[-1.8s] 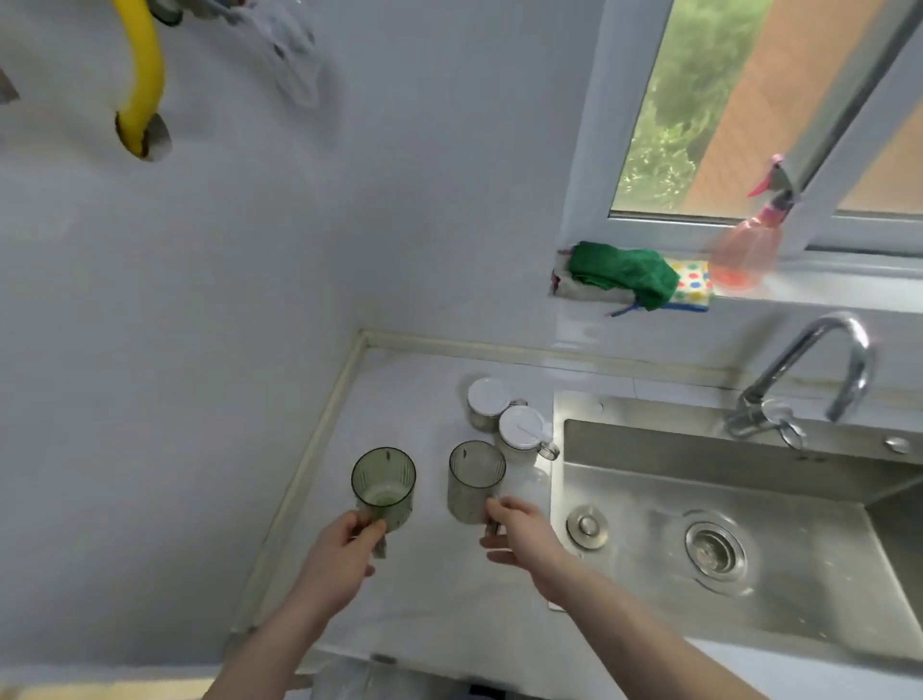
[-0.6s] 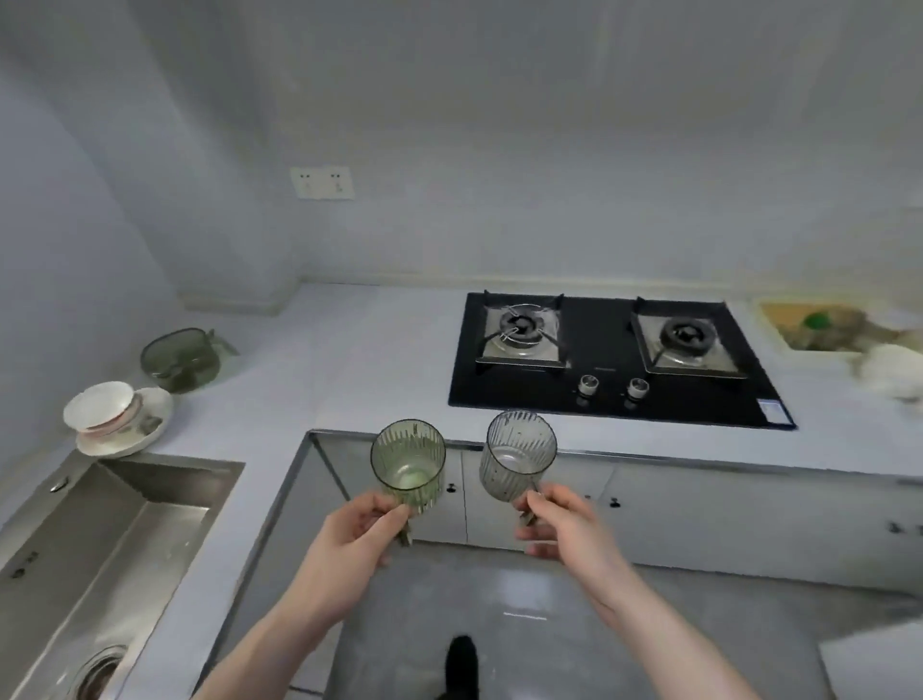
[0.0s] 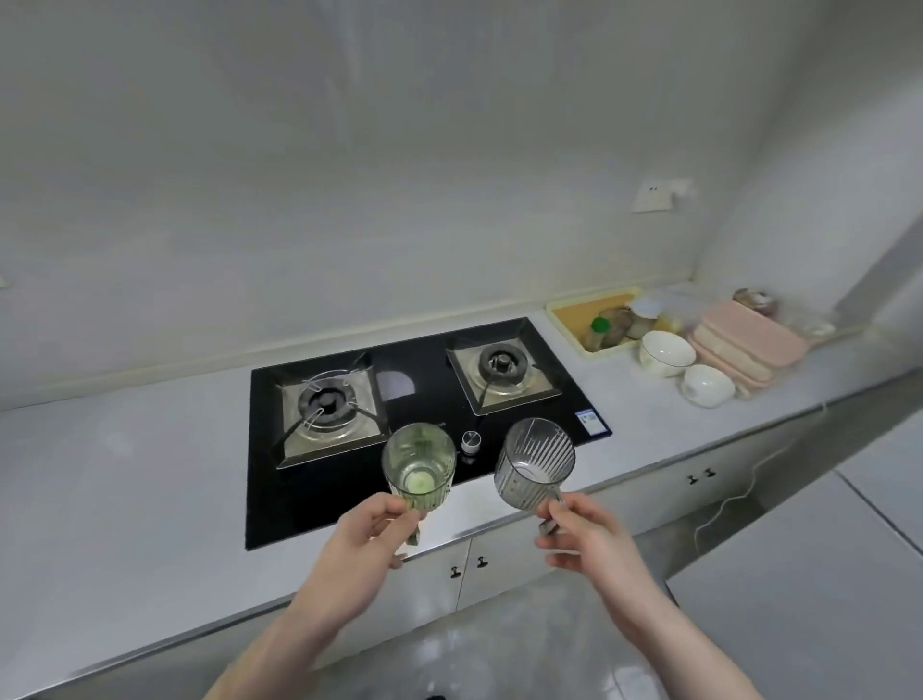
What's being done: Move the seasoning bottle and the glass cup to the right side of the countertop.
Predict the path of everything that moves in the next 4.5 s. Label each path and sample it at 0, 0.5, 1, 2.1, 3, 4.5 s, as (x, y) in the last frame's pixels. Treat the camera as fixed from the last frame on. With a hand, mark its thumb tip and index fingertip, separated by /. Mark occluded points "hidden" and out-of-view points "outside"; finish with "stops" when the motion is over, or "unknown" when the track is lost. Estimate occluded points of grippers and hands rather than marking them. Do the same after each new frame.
green ribbed glass mug: (420, 466) (553, 387) (614, 330) (624, 268) (633, 272) (601, 273)
gray ribbed glass mug: (534, 463) (666, 403) (701, 323) (704, 248) (672, 293) (675, 295)
left hand: (416, 514)/(419, 525) (540, 417)/(551, 422) (613, 356)/(619, 357) (629, 284)/(630, 288) (642, 290)/(644, 296) (606, 281)/(604, 288)
right hand: (548, 507)/(539, 519) (669, 440)/(658, 448) (714, 346)/(697, 362) (713, 261)/(706, 276) (683, 304)/(683, 308) (693, 325)/(701, 325)

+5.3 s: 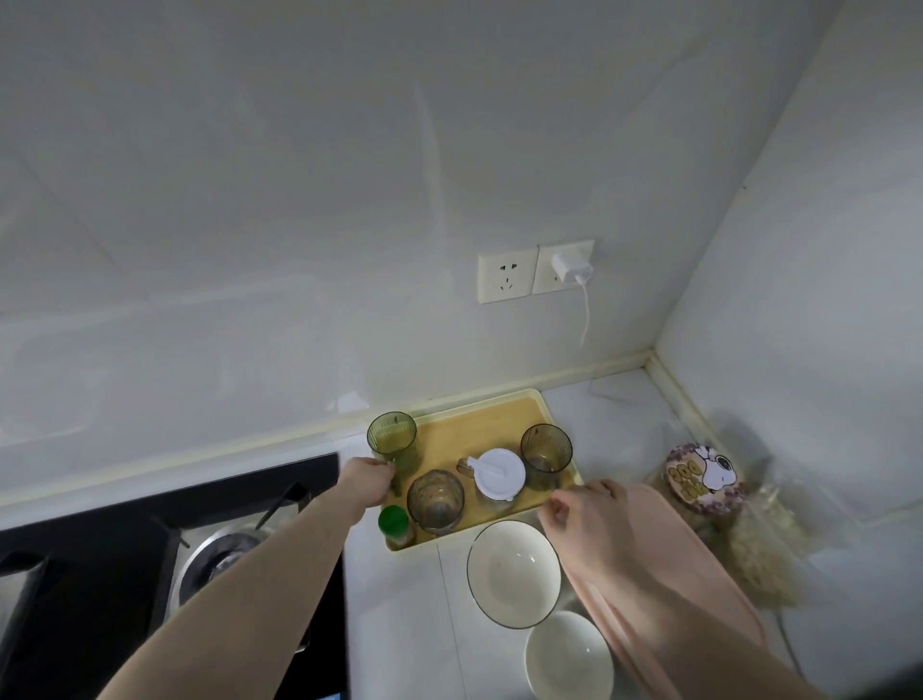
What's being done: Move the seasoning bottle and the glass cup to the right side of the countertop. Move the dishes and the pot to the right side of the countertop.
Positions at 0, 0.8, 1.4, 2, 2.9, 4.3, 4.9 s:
left hand: (391, 465)/(390, 470) (314, 573)/(322, 549) outside unknown
right hand: (554, 512)/(566, 530) (491, 522)/(496, 533) outside unknown

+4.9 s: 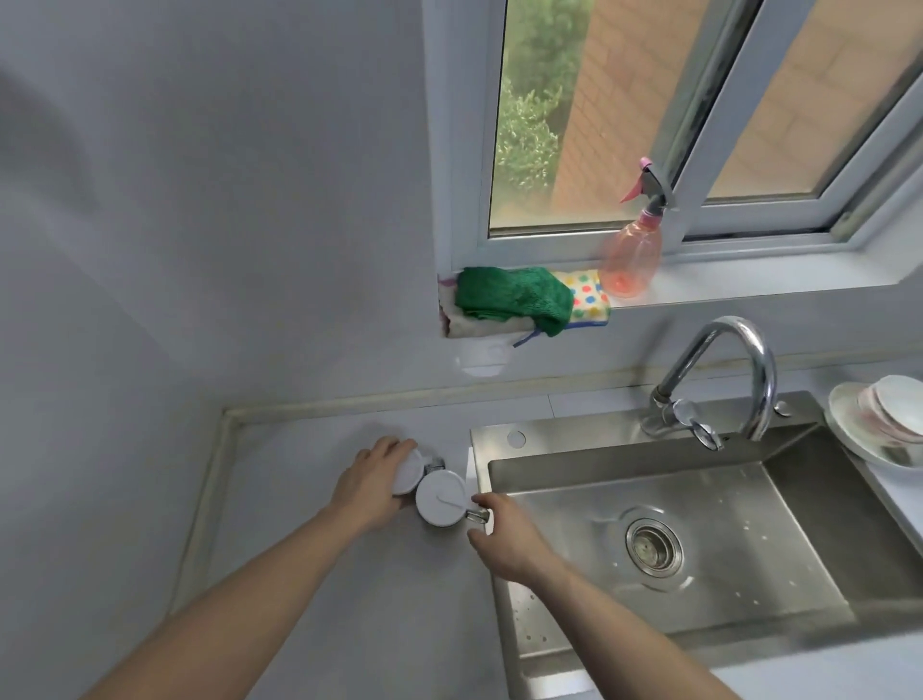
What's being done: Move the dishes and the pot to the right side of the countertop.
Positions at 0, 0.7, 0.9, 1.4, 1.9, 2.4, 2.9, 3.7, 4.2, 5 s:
white-lidded jar of brown seasoning: (405, 473) (396, 509) (408, 522) (668, 699) outside hidden hidden hidden hidden hidden
white-lidded jar of white seasoning: (443, 499) (478, 526) (522, 550) outside outside hidden hidden hidden hidden hidden
left hand: (415, 503)/(411, 445) (407, 537)/(399, 493) (424, 546)/(414, 499) outside/(739, 686) outside unknown
right hand: (475, 529)/(476, 498) (499, 566)/(495, 576) (540, 597)/(538, 613) outside unknown

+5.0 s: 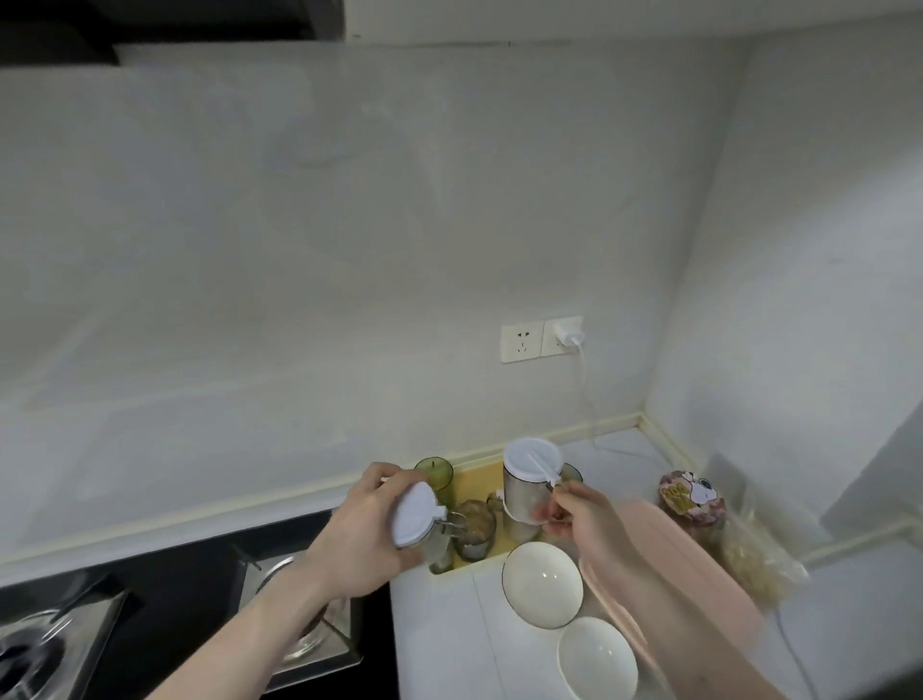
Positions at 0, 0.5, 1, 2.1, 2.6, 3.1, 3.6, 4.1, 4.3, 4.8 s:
white-lidded jar of brown seasoning: (420, 518) (488, 453) (491, 452) (481, 470) (474, 468) stops
white-lidded jar of white seasoning: (531, 478) (564, 431) (580, 420) (565, 426) (520, 421) (518, 439) stops
left hand: (433, 558)/(433, 478) (493, 471)/(495, 420) (492, 461)/(500, 425) (477, 477)/(496, 437) (420, 480)/(444, 445) (417, 494)/(435, 456) (421, 490)/(437, 454) stops
right hand: (557, 497)/(558, 512) (581, 461)/(580, 466) (591, 449)/(585, 457) (573, 454)/(573, 467) (523, 446)/(514, 445) (518, 456)/(513, 466) (516, 467)/(511, 463) (523, 461)/(520, 460) (519, 459)/(517, 466) (518, 462)/(524, 470)

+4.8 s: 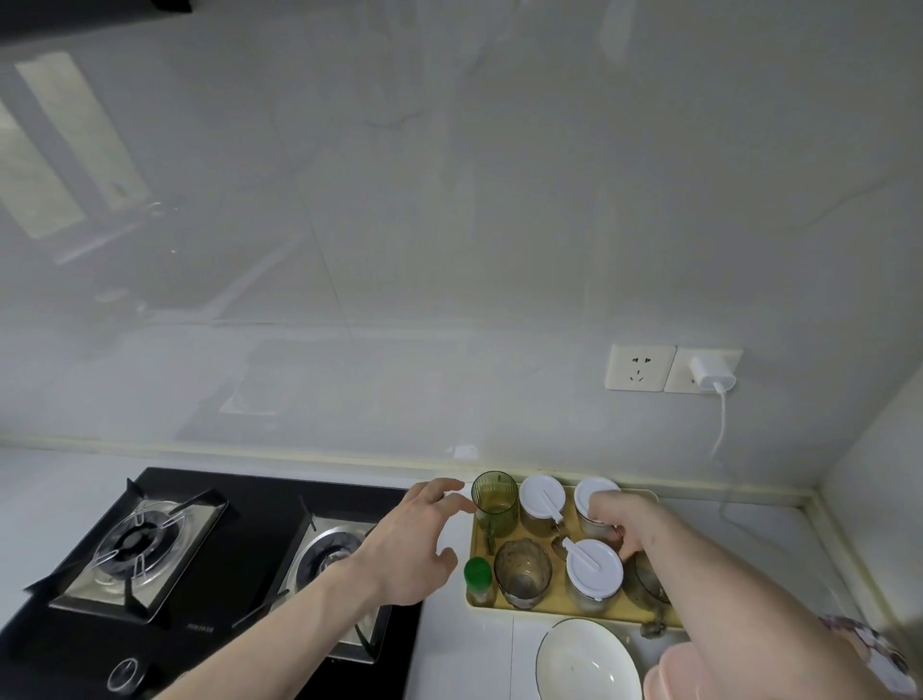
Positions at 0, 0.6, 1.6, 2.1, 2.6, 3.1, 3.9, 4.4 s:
white-lidded jar of white seasoning: (596, 504) (601, 508) (562, 549) hidden hidden hidden hidden hidden
left hand: (446, 546)/(476, 502) (426, 556)/(456, 511) (207, 681)/(252, 608) outside outside outside outside outside
right hand: (596, 518)/(603, 528) (594, 515)/(616, 516) (413, 540)/(429, 492) outside outside outside outside outside

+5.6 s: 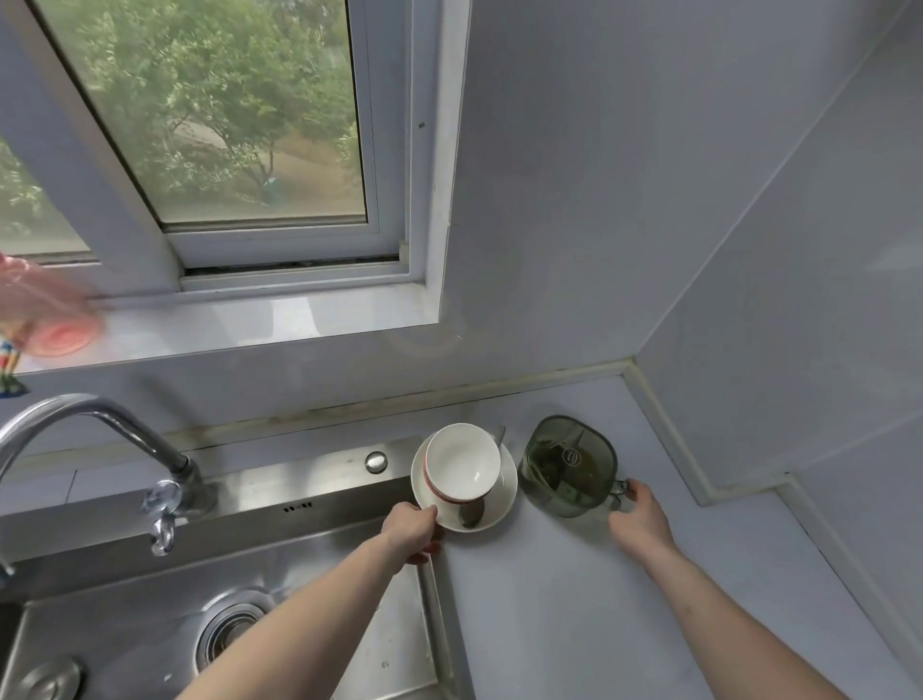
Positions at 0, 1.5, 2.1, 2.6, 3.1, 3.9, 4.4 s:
white plate with stacked bowls and spoon: (464, 476) (435, 565) outside outside hidden hidden hidden
green lidded seasoning pot with handle: (568, 466) (597, 587) outside outside hidden hidden hidden
left hand: (431, 512)/(436, 526) (369, 617)/(396, 614) outside outside unknown
right hand: (613, 516)/(628, 488) (602, 693)/(603, 696) outside unknown

